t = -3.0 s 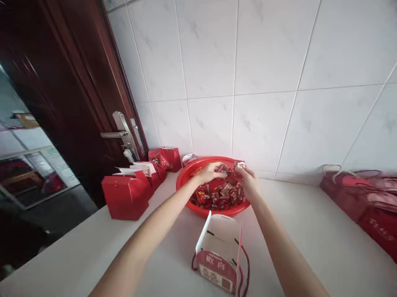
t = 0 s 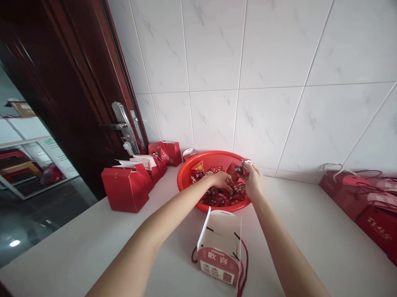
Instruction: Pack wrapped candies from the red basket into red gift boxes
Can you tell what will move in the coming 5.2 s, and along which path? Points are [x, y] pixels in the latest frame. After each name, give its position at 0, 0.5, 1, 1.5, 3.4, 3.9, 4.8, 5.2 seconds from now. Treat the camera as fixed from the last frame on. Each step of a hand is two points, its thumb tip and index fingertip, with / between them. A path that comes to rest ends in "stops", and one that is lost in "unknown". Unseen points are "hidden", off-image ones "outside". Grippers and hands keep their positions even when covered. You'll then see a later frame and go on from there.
left hand: [230, 190]/[231, 186] [224, 179]/[227, 176] [221, 168]/[225, 157] [217, 170]/[227, 168] [219, 187]/[215, 183] [231, 166]/[219, 174] [224, 195]/[227, 190] [235, 164]/[235, 157]

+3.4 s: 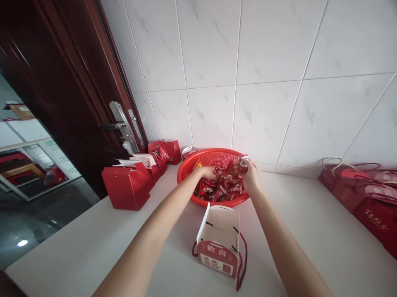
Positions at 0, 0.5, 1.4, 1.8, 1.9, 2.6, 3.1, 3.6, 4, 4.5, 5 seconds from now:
left hand: [218, 183]/[214, 179] [230, 162]/[218, 170] [223, 191]/[226, 186] [233, 160]/[233, 153] [234, 160]/[234, 152] [232, 153]/[224, 160] [229, 157]/[220, 164] [228, 157]/[223, 164] [228, 160]/[223, 167] [228, 155]/[227, 164] [221, 182]/[223, 177]
right hand: [242, 158]/[240, 161] [240, 158]/[239, 161] [237, 163]/[240, 164] [235, 161]/[241, 163] [234, 162]/[241, 163] [234, 161]/[242, 163] [235, 161]/[238, 160] [242, 156]/[242, 159] [238, 158]/[237, 160] [230, 163]/[232, 163] [236, 159]/[239, 162]

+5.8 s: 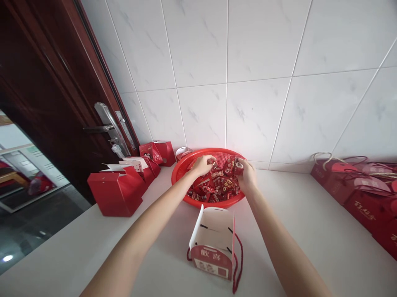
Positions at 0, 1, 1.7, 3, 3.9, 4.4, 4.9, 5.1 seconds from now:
left hand: [211, 166]/[218, 163] [210, 167]/[213, 171] [215, 163]/[217, 165] [209, 195]/[215, 185] [215, 169]/[217, 166] [211, 168]/[214, 164] [210, 206]/[220, 201] [210, 207]/[222, 203]

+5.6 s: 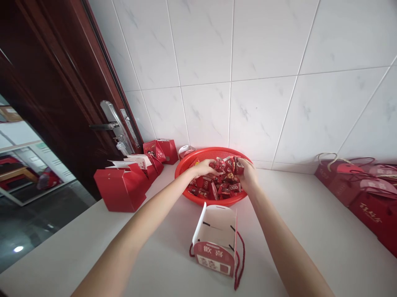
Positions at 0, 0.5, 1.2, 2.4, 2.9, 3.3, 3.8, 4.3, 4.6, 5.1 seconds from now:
left hand: [224, 177]/[222, 168] [217, 167]/[221, 168] [220, 190]/[230, 183] [220, 199]/[226, 199] [218, 202]/[224, 203] [216, 202]/[223, 202] [218, 173]/[217, 178] [218, 171]/[217, 175] [220, 170]/[216, 174] [219, 169]/[221, 166]

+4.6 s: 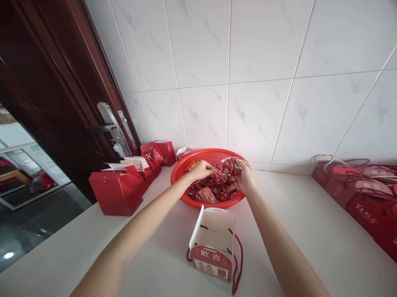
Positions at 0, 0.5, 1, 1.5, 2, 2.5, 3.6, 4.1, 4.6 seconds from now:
bunch of red wrapped candies: [231, 167] [231, 167] [230, 166] [232, 164] [231, 171] [224, 171] [213, 214] [215, 242] [215, 242]
left hand: [218, 172]/[214, 176] [217, 171]/[219, 168] [217, 164]/[218, 161] [216, 189]/[221, 189] [214, 179]/[213, 189] [217, 177]/[217, 181] [196, 226]/[192, 233] [199, 221]/[206, 225] [206, 247]/[206, 228]
right hand: [234, 159]/[234, 159] [233, 160]/[233, 160] [230, 157]/[231, 160] [231, 150]/[232, 158] [228, 154]/[231, 163] [219, 163]/[222, 173] [213, 208]/[203, 209] [226, 213]/[215, 224] [238, 229]/[222, 213]

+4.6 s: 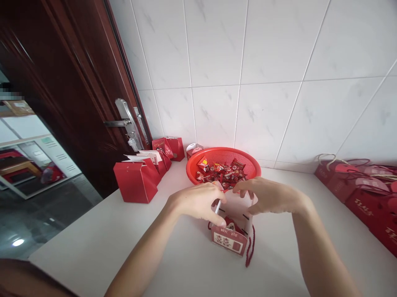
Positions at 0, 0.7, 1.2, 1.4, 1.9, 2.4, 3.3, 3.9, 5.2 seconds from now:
red and white gift box with cord handles: [231, 225] [247, 241] [251, 240] stops
left hand: [223, 226]/[221, 212] [254, 246]/[259, 213] [262, 234]/[257, 223] [263, 239]/[256, 225] [253, 234]/[252, 233] [254, 234]/[252, 233] [253, 232]/[251, 224] [255, 236]/[249, 220] [256, 235]/[250, 220]
right hand: [250, 213]/[235, 200] [272, 224]/[258, 212] [265, 224]/[270, 203] [265, 226]/[267, 202] [264, 227]/[261, 207] [264, 226]/[261, 208] [270, 222]/[260, 212] [265, 230]/[254, 222] [276, 219]/[272, 218]

